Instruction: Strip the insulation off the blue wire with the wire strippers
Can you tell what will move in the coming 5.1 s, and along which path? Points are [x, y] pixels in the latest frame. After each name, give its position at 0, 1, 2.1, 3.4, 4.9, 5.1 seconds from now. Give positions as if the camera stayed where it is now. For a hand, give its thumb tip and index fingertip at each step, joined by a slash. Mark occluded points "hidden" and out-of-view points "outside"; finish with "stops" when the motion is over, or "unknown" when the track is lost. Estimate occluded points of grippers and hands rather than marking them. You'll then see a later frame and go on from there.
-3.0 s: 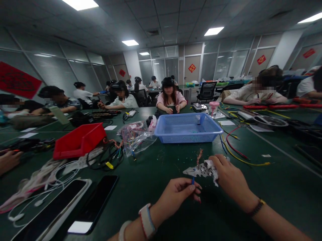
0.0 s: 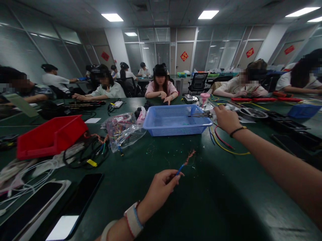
blue wire with exposed copper end: [181, 168] [178, 165] [171, 158] [173, 163] [167, 161] [167, 161]
wire strippers with tissue-wrapped handles: [211, 114] [202, 102] [237, 178] [194, 163] [187, 167] [187, 169]
left hand: [180, 176]/[183, 175] [176, 172]/[180, 172] [170, 166]/[175, 166] [175, 166]/[176, 172] [172, 168]/[174, 170] [172, 169]/[174, 171]
right hand: [219, 113]/[216, 112] [202, 98]/[198, 95] [224, 182]/[217, 185] [201, 170]/[194, 160] [189, 170]/[188, 173] [189, 171]/[188, 174]

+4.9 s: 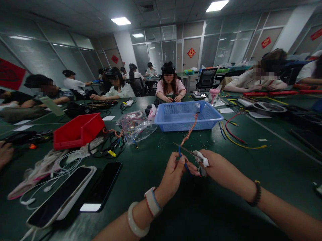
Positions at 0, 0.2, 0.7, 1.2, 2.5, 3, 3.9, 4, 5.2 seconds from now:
blue wire with exposed copper end: [180, 151] [180, 151] [180, 147] [179, 146] [191, 164] [187, 157] [184, 158] [185, 159] [185, 163]
wire strippers with tissue-wrapped handles: [198, 158] [198, 160] [200, 164] [200, 163] [215, 164] [211, 159] [203, 152] [203, 155] [199, 160]
left hand: [184, 157]/[186, 159] [184, 157]/[186, 160] [180, 153]/[182, 158] [178, 150]/[180, 156] [177, 168]/[185, 167] [185, 161]/[188, 159] [181, 163]/[184, 164] [182, 164]/[184, 165] [181, 165]/[186, 166]
right hand: [200, 161]/[199, 164] [200, 161]/[199, 165] [197, 173]/[203, 184] [197, 170]/[201, 183] [228, 170]/[223, 167] unknown

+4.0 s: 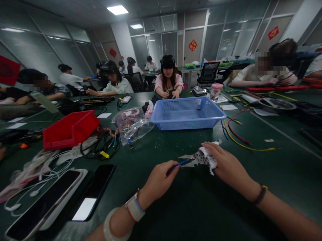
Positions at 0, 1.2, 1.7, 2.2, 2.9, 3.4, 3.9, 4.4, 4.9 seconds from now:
blue wire with exposed copper end: [183, 163] [183, 167] [183, 166] [185, 169] [180, 172] [183, 176] [187, 186] [187, 183] [188, 181]
wire strippers with tissue-wrapped handles: [203, 157] [199, 163] [199, 162] [201, 164] [200, 164] [200, 165] [201, 165] [199, 162] [196, 163]
left hand: [179, 169]/[182, 169] [179, 170]/[184, 171] [179, 170]/[182, 173] [183, 176]/[186, 177] [182, 174]/[188, 175] [183, 178]/[192, 183] [190, 190]/[195, 193] [191, 191]/[197, 189] [194, 188]/[196, 185]
right hand: [216, 161]/[203, 145] [212, 165]/[200, 152] [210, 161]/[201, 152] [207, 159]/[201, 153] [208, 160]/[202, 157] [209, 160]/[201, 153] [213, 158]/[201, 151] [211, 160]/[199, 149] [210, 167]/[196, 149]

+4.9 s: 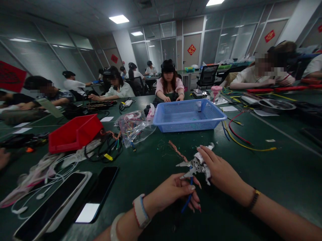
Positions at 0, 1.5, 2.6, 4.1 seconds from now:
blue wire with exposed copper end: [192, 181] [191, 176] [190, 174] [190, 173]
left hand: [197, 188]/[200, 185] [192, 182]/[197, 190] [188, 179]/[197, 185] [186, 179]/[194, 187]
right hand: [212, 168]/[198, 150] [212, 160]/[202, 151] stops

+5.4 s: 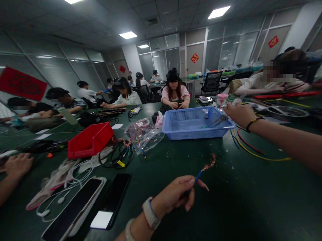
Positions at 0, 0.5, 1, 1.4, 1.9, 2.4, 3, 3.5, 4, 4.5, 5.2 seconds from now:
blue wire with exposed copper end: [199, 175] [196, 174] [191, 171] [190, 170] [190, 167] [194, 168] [192, 166] [190, 163] [186, 162] [192, 175] [187, 178]
wire strippers with tissue-wrapped handles: [227, 115] [220, 114] [222, 160] [215, 167] [214, 171] [221, 187] [219, 181] [219, 188] [225, 172] [233, 166] [228, 170]
left hand: [193, 178]/[205, 189] [197, 184]/[203, 188] [195, 178]/[197, 181] [195, 178]/[194, 179] [193, 173]/[197, 176] [194, 176]/[198, 182] [192, 173]/[194, 181] [188, 170]/[191, 178] [183, 169]/[179, 157] [186, 176]/[188, 173] [228, 191]/[220, 183]
right hand: [229, 109]/[227, 109] [225, 116]/[223, 112] [235, 165]/[224, 160] [227, 173]/[217, 167] [220, 176]/[217, 177] [221, 207]/[224, 209] [219, 201]/[223, 200] [225, 208]/[213, 203] [226, 186]/[208, 175] [225, 171]/[212, 162] [220, 172]/[211, 168]

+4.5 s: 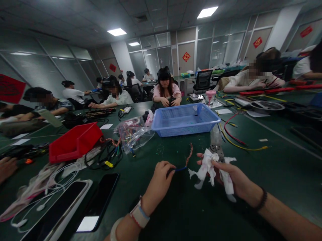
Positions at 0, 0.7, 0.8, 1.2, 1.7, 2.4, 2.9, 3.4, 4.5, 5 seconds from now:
wire strippers with tissue-wrapped handles: [217, 157] [213, 161] [214, 160] [217, 158] [214, 158] [216, 158] [218, 159] [218, 157] [209, 158] [203, 156]
left hand: [174, 170]/[177, 167] [212, 180]/[205, 174] [213, 178]/[207, 173] [205, 170]/[209, 169] [202, 166]/[198, 166] [200, 169]/[200, 158] [212, 179]/[218, 170] [211, 175]/[208, 161] [211, 170]/[212, 173] [202, 164]/[202, 163]
right hand: [210, 162]/[199, 155] [206, 163]/[198, 160] [207, 163]/[199, 160] [209, 160]/[202, 158] [207, 162]/[204, 161] [209, 160]/[201, 151] [209, 161]/[202, 153] [209, 158]/[202, 152] [209, 167]/[201, 167] [207, 172]/[200, 166]

